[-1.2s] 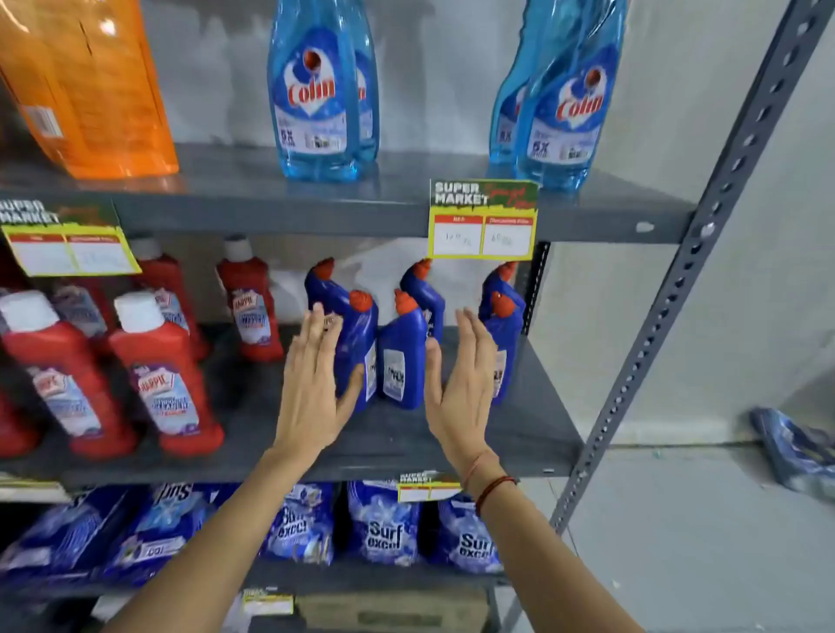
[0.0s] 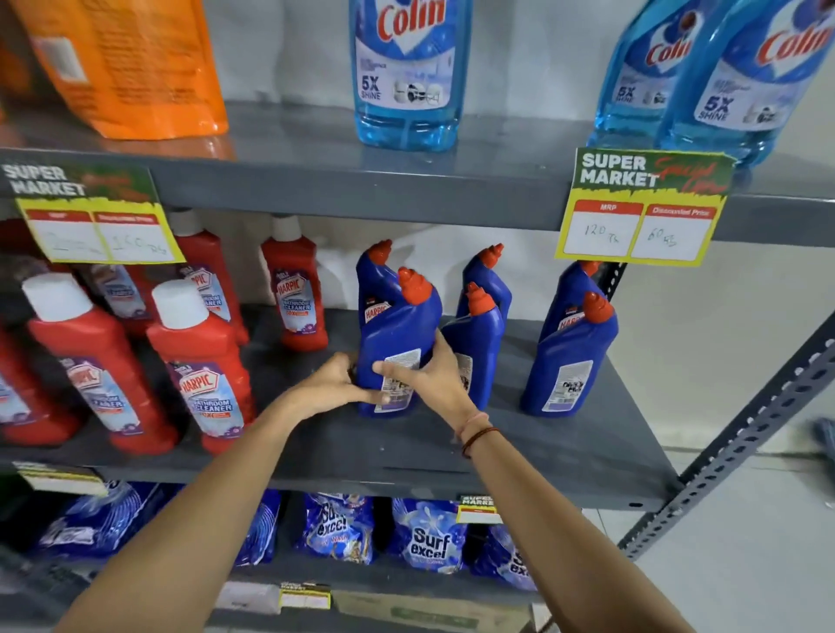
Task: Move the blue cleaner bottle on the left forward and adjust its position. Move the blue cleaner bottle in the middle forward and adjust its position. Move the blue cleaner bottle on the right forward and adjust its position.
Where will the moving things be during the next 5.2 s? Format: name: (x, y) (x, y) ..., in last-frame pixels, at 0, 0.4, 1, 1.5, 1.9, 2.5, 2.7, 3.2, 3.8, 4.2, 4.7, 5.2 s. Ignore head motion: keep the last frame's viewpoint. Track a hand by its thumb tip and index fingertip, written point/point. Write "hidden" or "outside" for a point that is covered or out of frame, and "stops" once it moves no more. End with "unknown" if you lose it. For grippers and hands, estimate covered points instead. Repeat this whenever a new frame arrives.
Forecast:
blue Harpic cleaner bottle: (398, 346) (385, 331) (383, 332) (369, 349) stops
blue Harpic cleaner bottle: (475, 350) (475, 350) (475, 350) (475, 350) (475, 350) (478, 329) (492, 316) (483, 354) (492, 352) stops
blue Harpic cleaner bottle: (569, 360) (569, 360) (569, 360) (569, 360) (569, 360) (569, 360) (569, 360) (569, 360) (569, 360) (568, 357) (598, 347) (610, 359)
left hand: (392, 401)/(391, 368) (412, 387)/(371, 345) (383, 390)/(383, 364) (361, 403)/(361, 369) (408, 426)/(404, 396) (488, 390)/(459, 353) (489, 389)/(481, 360) (467, 401)/(468, 389) (502, 429)/(497, 398) (573, 434)/(544, 387) (612, 416)/(600, 391) (586, 414)/(592, 393)
right hand: (377, 368)/(403, 334) (354, 338)/(399, 314) (350, 344)/(396, 305) (342, 360)/(385, 330) (468, 362)/(517, 345) (453, 340)/(483, 332) (470, 345)/(497, 314) (452, 376)/(501, 351) (557, 384)/(586, 373) (552, 376)/(573, 351) (575, 363)/(614, 343) (576, 372)/(624, 351)

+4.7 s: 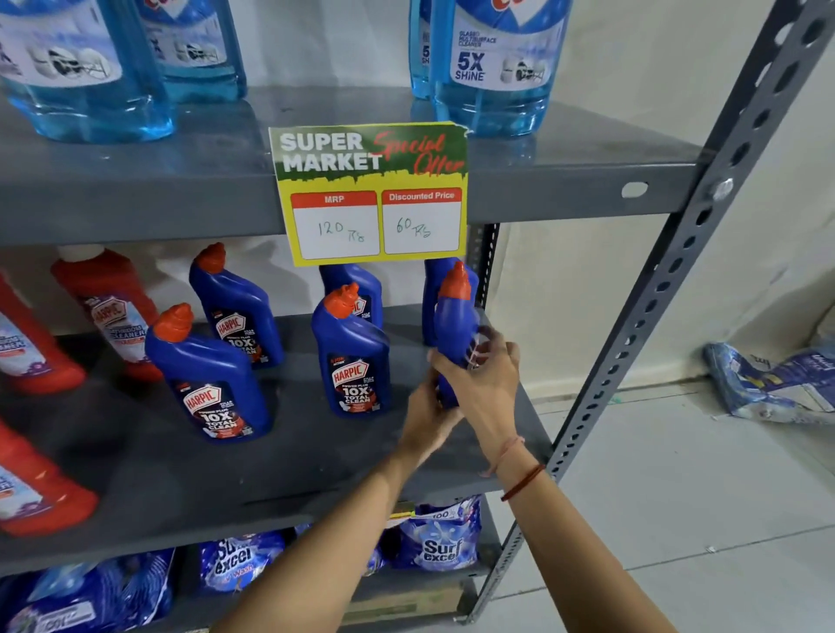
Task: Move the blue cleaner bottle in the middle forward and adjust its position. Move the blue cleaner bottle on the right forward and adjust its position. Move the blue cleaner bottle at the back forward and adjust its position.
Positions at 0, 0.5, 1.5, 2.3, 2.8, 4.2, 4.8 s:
blue Harpic cleaner bottle: (351, 355) (351, 355) (351, 355) (351, 355) (351, 355) (353, 410) (355, 413)
blue Harpic cleaner bottle: (455, 333) (474, 342) (483, 394) (488, 398) stops
left hand: (476, 402)/(465, 378) (459, 401)/(466, 377) (468, 455)/(455, 435) (473, 464)/(458, 442) (316, 407)/(301, 392) (340, 473)/(323, 444) (191, 418)/(177, 405)
right hand: (431, 355)/(471, 326) (439, 362)/(486, 332) (508, 428)/(507, 409) (511, 436)/(509, 425) (372, 413)/(391, 389) (361, 466)/(388, 439) (239, 427)/(282, 390)

